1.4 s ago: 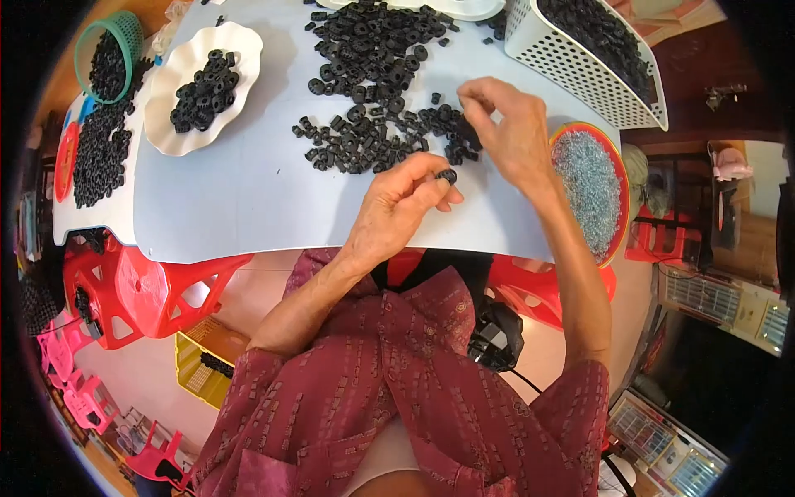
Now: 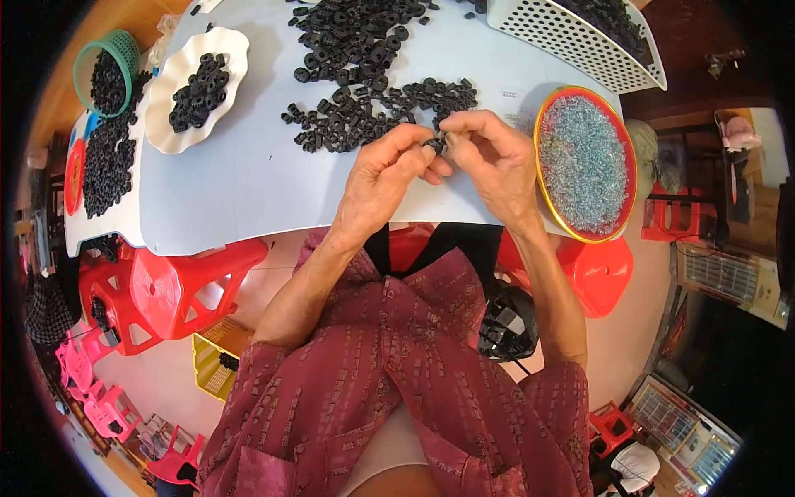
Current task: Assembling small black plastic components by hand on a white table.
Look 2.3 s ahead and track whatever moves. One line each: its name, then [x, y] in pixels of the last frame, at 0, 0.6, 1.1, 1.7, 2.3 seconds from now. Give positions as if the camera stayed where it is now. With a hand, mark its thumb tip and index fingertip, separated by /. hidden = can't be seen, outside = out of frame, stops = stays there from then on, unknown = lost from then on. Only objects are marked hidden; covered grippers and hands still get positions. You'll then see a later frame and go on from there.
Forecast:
black plastic ring: [434, 145] [432, 146] [434, 147] [450, 154] [458, 149]
left hand: [425, 150]/[435, 141] [425, 151]/[436, 144] [430, 153]/[439, 146] [439, 152]/[451, 152] [446, 149]/[460, 152]
right hand: [452, 140]/[445, 126] [449, 143]/[448, 129] [452, 148]/[447, 135] [462, 149]/[461, 136] [468, 148]/[467, 135]

